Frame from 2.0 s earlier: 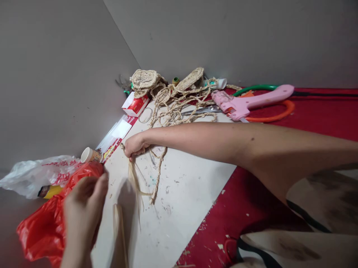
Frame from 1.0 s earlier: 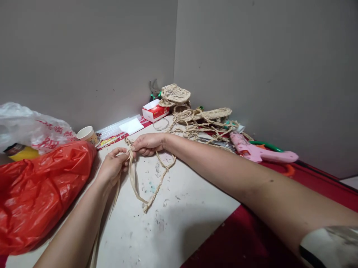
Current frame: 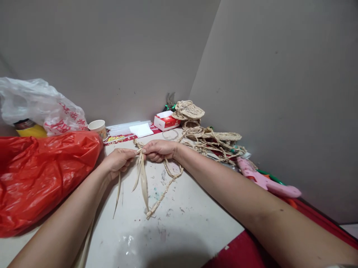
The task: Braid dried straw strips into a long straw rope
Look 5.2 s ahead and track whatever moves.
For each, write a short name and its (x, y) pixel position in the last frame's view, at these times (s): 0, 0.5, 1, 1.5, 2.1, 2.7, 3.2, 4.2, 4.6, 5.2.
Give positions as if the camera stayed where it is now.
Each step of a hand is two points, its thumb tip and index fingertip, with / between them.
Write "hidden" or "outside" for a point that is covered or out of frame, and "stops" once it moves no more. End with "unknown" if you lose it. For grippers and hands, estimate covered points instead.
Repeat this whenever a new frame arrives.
left hand: (142, 154)/(137, 158) (143, 155)/(139, 158) (144, 152)/(134, 157) (143, 153)/(134, 158) (142, 155)/(138, 160) (139, 155)/(133, 160) (138, 161)/(140, 158) (136, 157)/(136, 157) (145, 163)/(143, 155) (142, 156)/(143, 159)

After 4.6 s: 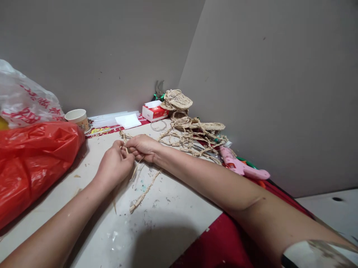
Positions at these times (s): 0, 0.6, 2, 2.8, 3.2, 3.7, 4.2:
left hand: (131, 156)/(129, 147) (127, 149)/(128, 152) (127, 152)/(119, 156) (129, 149)/(124, 153) (125, 150)/(124, 155) (131, 152)/(129, 153) (128, 149)/(125, 154)
right hand: (124, 148)/(127, 147) (127, 148)/(129, 151) (128, 165)/(132, 169) (119, 147)/(133, 150) (124, 147)/(127, 150) (124, 149)/(130, 148) (127, 150)/(128, 153)

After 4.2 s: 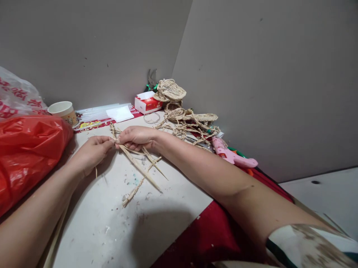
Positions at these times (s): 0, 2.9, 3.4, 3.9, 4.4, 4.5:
braided straw rope: (116, 138) (112, 144) (110, 150) (113, 146) (114, 136) (114, 135)
left hand: (119, 143)/(115, 149) (119, 150)/(117, 157) (120, 150)/(117, 157) (120, 146)/(112, 152) (119, 146)/(116, 150) (120, 145)/(116, 150)

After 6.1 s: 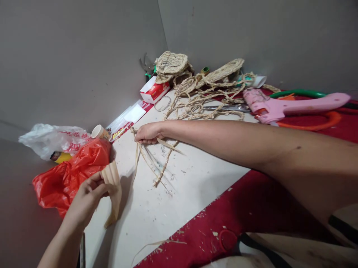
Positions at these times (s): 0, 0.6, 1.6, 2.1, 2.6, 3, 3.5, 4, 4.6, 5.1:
wide dried straw husk: (114, 192) (134, 174) (141, 165) (116, 181) (83, 203) (78, 221) stops
narrow dried straw strip: hidden hidden hidden hidden (145, 175) (144, 174) (138, 174) (138, 180) stops
left hand: (113, 185)/(113, 181) (134, 151)/(132, 144) (138, 144)/(135, 146) unknown

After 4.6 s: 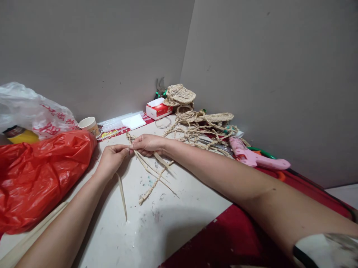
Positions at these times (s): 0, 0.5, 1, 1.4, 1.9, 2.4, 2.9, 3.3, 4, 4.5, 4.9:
narrow dried straw strip: (121, 190) (121, 189) (124, 193) (129, 189) (124, 205) (142, 192) (147, 186) (148, 187) (148, 188) (146, 203) (148, 183)
left hand: (132, 149)/(133, 152) (132, 151)/(134, 151) (131, 152)/(131, 150) (131, 150)/(130, 147) (131, 153)/(133, 148) (125, 146)/(123, 141) (133, 152)/(132, 154) (132, 151)/(128, 157) (135, 151)/(130, 158) (134, 154)/(129, 160) (132, 153)/(129, 158)
right hand: (130, 147)/(132, 153) (131, 152)/(135, 154) (131, 153)/(133, 156) (129, 151)/(131, 153) (128, 150)/(134, 150) (130, 150)/(132, 150) (133, 153)/(135, 154) (133, 154)/(136, 155) (136, 153)/(137, 159) (133, 171)/(136, 177) (129, 143)/(133, 150)

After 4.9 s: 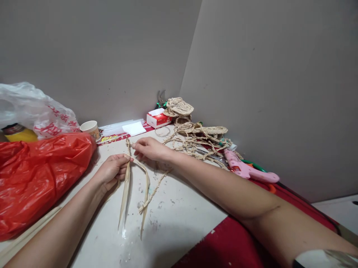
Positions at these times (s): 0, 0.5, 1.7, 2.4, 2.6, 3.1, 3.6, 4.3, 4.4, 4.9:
narrow dried straw strip: (147, 190) (154, 178) (153, 176) hidden hidden hidden hidden hidden hidden hidden
right hand: (130, 148)/(133, 155) (129, 160)/(138, 161) (131, 159)/(134, 160) (135, 163)/(137, 167) (138, 161)/(138, 165) (132, 174)/(135, 179) (129, 163)/(143, 168) (126, 158)/(135, 166) (126, 158)/(132, 166) (130, 159)/(139, 163)

